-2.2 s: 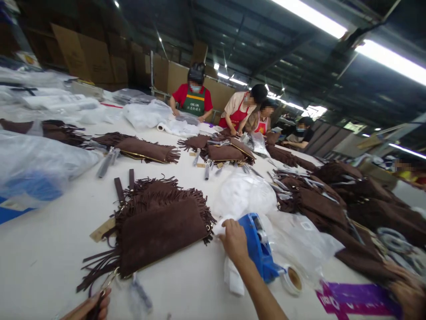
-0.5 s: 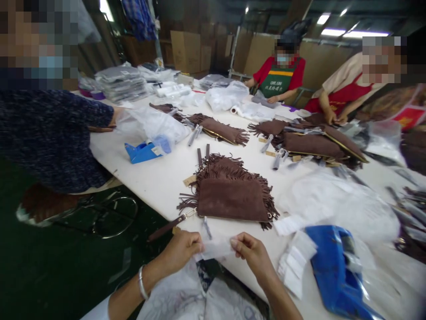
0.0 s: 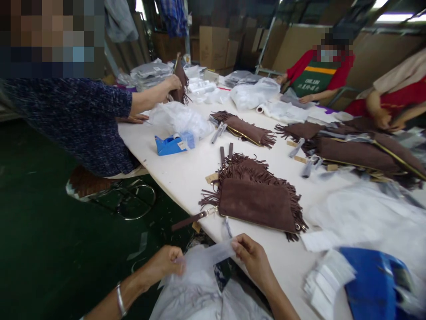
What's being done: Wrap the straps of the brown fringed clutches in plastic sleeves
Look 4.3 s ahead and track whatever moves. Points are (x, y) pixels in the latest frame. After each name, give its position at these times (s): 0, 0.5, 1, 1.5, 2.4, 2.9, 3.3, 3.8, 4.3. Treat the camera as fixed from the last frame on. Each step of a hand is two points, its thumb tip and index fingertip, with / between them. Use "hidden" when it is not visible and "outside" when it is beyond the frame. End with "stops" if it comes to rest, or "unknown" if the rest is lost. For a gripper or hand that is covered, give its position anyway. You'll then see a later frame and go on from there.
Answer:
long clear plastic sleeve: (208, 255) (181, 257) (174, 255) (166, 248) (158, 244) (157, 244) (159, 245) (170, 244) (176, 252)
left hand: (189, 268)/(182, 267) (165, 269)/(163, 273) (152, 261)/(147, 278) (175, 241)/(172, 247) (158, 241)/(160, 242) (156, 240)/(158, 242) (157, 242)/(159, 243) (173, 236)/(177, 237) (181, 248)/(178, 253)
right hand: (234, 242)/(236, 250) (206, 234)/(211, 246) (202, 233)/(204, 242) (184, 228)/(185, 236) (184, 220)/(187, 228) (185, 221)/(187, 230) (185, 221)/(186, 231) (186, 225)/(190, 234) (202, 228)/(200, 235)

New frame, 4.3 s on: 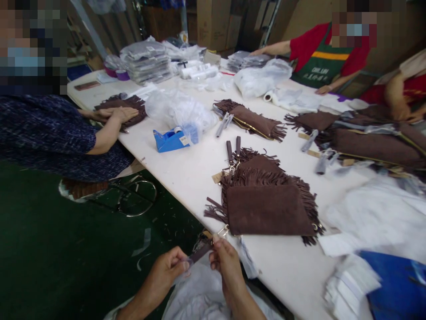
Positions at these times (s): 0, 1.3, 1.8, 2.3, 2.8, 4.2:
long clear plastic sleeve: (186, 266) (214, 259) (214, 256) (220, 256) (221, 257) (221, 263)
left hand: (191, 262)/(188, 265) (220, 237)/(220, 243) (214, 235)/(216, 244) (222, 237)/(223, 244) (227, 236)/(224, 244) (226, 251)/(220, 252)
right hand: (214, 238)/(211, 245) (222, 262)/(219, 258) (235, 249)/(229, 237) (233, 249)/(226, 242) (233, 245)/(231, 247) (225, 260)/(222, 267)

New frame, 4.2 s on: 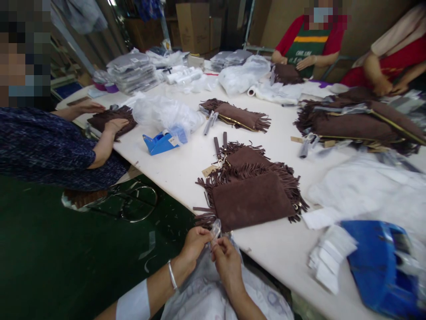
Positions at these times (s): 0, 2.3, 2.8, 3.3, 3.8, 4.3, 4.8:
right hand: (215, 242)/(213, 249) outside outside (330, 291)/(324, 280) (217, 244)/(207, 242) (215, 242)/(209, 242) (219, 245)/(214, 232)

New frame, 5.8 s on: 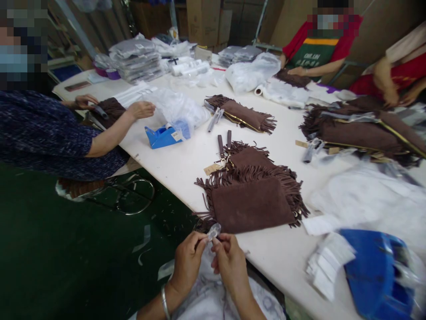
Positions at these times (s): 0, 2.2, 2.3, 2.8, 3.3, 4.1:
long clear plastic sleeve: (207, 247) (202, 260) (202, 262) (201, 267) (202, 259) (198, 257)
right hand: (216, 239)/(217, 238) (212, 242)/(213, 254) (212, 243)/(212, 253) (212, 247)/(209, 250) (207, 249)/(205, 249) unknown

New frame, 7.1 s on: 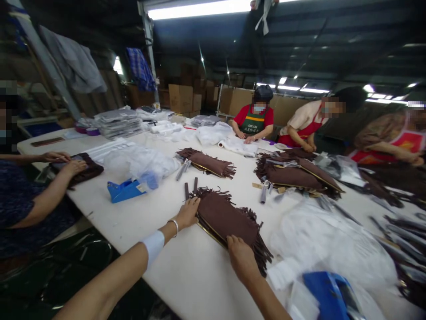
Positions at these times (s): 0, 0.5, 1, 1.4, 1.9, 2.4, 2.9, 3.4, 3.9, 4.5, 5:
stacked pair of brown fringed clutches: (226, 219) (213, 247) (205, 260) (202, 261) (205, 256) (216, 244) stops
left hand: (196, 220)/(200, 201) (174, 266)/(178, 236) (162, 266)/(162, 265) (160, 286)/(157, 287) (173, 274)/(171, 257) (174, 256)/(178, 243) (249, 319)/(256, 307) outside outside outside outside
right hand: (234, 248)/(227, 241) (237, 289)/(223, 272) (243, 282)/(233, 267) (241, 286)/(231, 273) (232, 291)/(227, 275) outside outside outside outside outside outside

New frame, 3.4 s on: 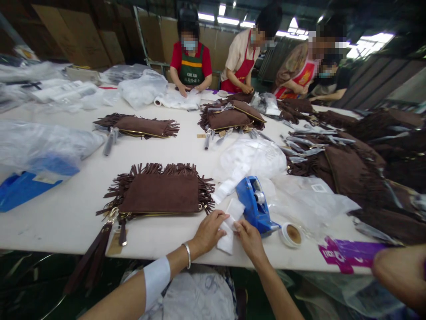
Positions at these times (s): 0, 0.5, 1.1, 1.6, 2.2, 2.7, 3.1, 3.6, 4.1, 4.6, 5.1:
short clear plastic sleeve: (230, 225) (228, 225) (226, 239) (198, 247) (143, 258) (99, 269) (106, 242) (114, 234) (91, 241) (114, 244) (101, 253)
left hand: (223, 232)/(231, 217) (222, 227)/(229, 218) (221, 226)/(234, 219) (196, 258)/(192, 252) (140, 260)/(143, 268) (88, 280)/(100, 280) (90, 248)/(101, 245) (112, 239)/(121, 235) (91, 233)/(107, 232) (109, 243)/(113, 254) (88, 261)/(102, 256)
right hand: (236, 223)/(236, 232) (232, 226)/(235, 231) (227, 255)/(225, 262) (205, 240)/(210, 248) (150, 245)/(157, 252) (103, 265)/(113, 269) (118, 227)/(125, 222) (126, 217)/(136, 214) (117, 209)/(128, 218) (111, 230)/(124, 237) (99, 236)/(115, 241)

